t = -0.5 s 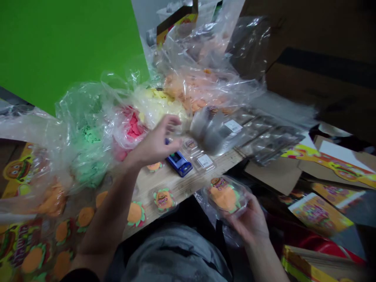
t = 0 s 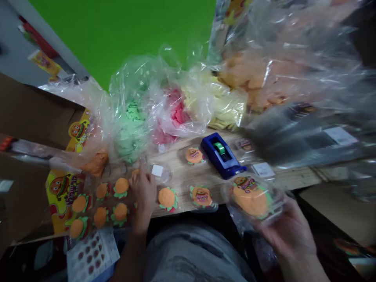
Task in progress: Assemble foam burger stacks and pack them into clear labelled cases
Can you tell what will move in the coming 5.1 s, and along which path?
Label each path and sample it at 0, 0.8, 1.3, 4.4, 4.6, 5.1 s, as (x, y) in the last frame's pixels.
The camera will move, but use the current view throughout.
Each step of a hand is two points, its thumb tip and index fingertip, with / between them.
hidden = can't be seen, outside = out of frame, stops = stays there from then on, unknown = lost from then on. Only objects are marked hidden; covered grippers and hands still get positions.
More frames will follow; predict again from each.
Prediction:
foam burger stack: (251, 199) (201, 190) (187, 189) (146, 188) (150, 190) (159, 190)
clear labelled clamshell case: (254, 200) (200, 187) (186, 173) hidden hidden hidden
right hand: (270, 188)/(264, 186) (227, 178)/(209, 169) (178, 196)/(179, 172) (168, 181)/(151, 183) (162, 186)/(152, 188) (158, 192)/(162, 187)

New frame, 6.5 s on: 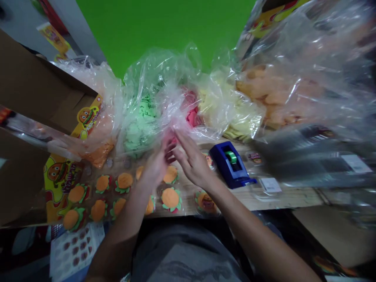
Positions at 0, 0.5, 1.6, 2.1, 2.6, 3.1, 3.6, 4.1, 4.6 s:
foam burger stack: (170, 175) (170, 175) (179, 167) (182, 176) (182, 180) (183, 194) (187, 198) (185, 219) (187, 224)
clear labelled clamshell case: (170, 175) (170, 175) (179, 165) (186, 174) (186, 181) (190, 196) (193, 200) (187, 221) (188, 224)
left hand: (165, 141)/(174, 140) (169, 139)/(173, 137) (168, 135)/(172, 133) (191, 191)/(185, 163) (189, 201)/(188, 189) (190, 216)/(197, 214) (185, 229)/(197, 219) (153, 205)/(163, 194) (177, 208)/(179, 207)

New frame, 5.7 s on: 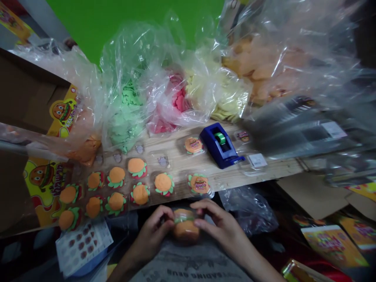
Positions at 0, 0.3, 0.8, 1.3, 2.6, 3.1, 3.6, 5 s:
foam burger stack: (185, 226) (182, 228) (180, 237) (185, 221) (203, 206) (197, 182) (159, 98) (156, 98)
clear labelled clamshell case: (185, 226) (182, 228) (180, 237) (185, 221) (205, 208) (199, 184) (159, 98) (156, 98)
foam burger in clear labelled case: (164, 183) (164, 183) (164, 183) (164, 183) (164, 183) (164, 183) (164, 183) (182, 178)
left hand: (174, 222)/(175, 221) (167, 223)/(173, 219) (174, 226)/(172, 231) (168, 211)/(168, 210) (171, 198)/(173, 201) (176, 176)/(175, 164) (158, 87)/(151, 88) (176, 200)/(180, 186)
right hand: (189, 221)/(186, 214) (192, 218)/(187, 213) (181, 227)/(177, 229) (194, 213)/(188, 207) (220, 195)/(202, 182) (232, 185)/(215, 195) (247, 177)/(247, 158) (196, 188)/(178, 179)

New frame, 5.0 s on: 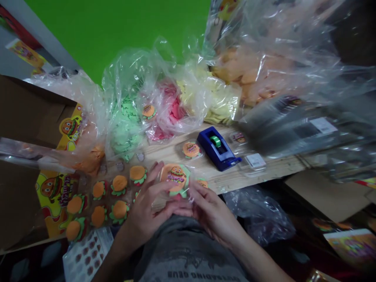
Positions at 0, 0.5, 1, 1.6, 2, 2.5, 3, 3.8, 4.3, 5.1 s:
foam burger in clear labelled case: (175, 180) (184, 202) (176, 195) (181, 198) (179, 197) (182, 192) (180, 187) (178, 187) (178, 190) (175, 208)
right hand: (186, 188)/(173, 182) (222, 200)/(189, 174) (204, 179)/(176, 178) (199, 190)/(177, 178) (200, 188)/(182, 178) (197, 185)/(182, 174) (213, 166)/(187, 168) (200, 169)/(173, 172) (194, 177)/(179, 169) (192, 202)/(182, 192)

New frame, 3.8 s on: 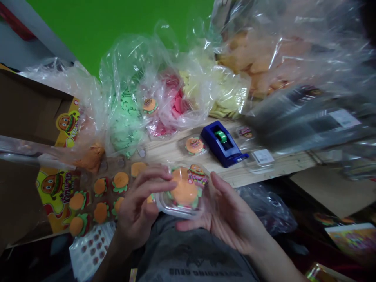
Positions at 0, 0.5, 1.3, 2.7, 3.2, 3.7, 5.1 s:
foam burger in clear labelled case: (184, 189) (183, 192) (180, 211) (185, 238) (193, 239) (193, 217) (159, 152)
right hand: (208, 169)/(178, 172) (201, 178)/(183, 168) (198, 205)/(187, 194) (195, 229)/(202, 229) (207, 236)/(211, 237) (213, 213)/(211, 216) (166, 166)/(159, 161)

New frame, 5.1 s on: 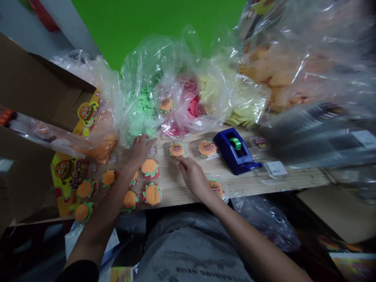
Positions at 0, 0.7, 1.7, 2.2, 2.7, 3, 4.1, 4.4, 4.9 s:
foam burger in clear labelled case: (150, 168) (150, 168) (188, 177) (191, 189) (202, 184) (207, 185) (197, 184) (195, 184) (195, 179)
left hand: (149, 145)/(155, 139) (151, 137)/(153, 137) (198, 203)/(193, 163) (159, 159)/(160, 129) (191, 213)/(200, 189) (182, 223)/(168, 189) (191, 207)/(179, 174) (189, 200)/(165, 170) (182, 204)/(169, 171)
right hand: (180, 164)/(173, 159) (162, 162)/(163, 164) (209, 148)/(186, 155) (219, 159)/(187, 167) (227, 154)/(199, 162) (234, 158)/(195, 157) (227, 166)/(198, 152) (222, 167)/(195, 152) (217, 162)/(198, 146)

